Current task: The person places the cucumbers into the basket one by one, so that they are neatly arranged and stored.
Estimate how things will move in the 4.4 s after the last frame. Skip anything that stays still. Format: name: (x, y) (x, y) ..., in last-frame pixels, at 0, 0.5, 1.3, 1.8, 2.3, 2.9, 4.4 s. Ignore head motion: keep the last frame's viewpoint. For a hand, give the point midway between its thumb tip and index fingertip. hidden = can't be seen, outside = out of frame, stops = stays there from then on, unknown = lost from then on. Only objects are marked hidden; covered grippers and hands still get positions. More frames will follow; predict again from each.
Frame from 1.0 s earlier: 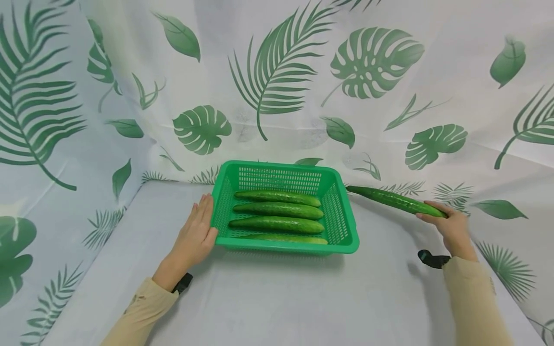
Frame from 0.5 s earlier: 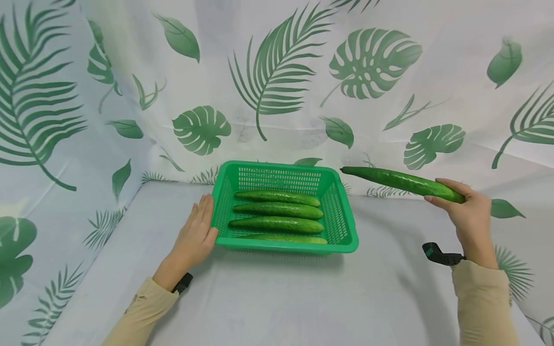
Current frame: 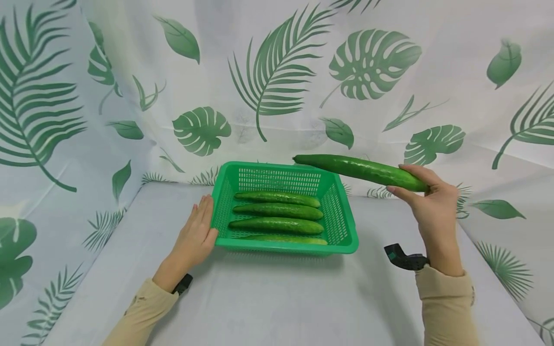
long green cucumber: (362, 169) (297, 199) (283, 226) (280, 228) stops
right hand: (402, 178) (342, 201) (318, 223) (318, 226) (318, 228) (311, 227) (389, 195)

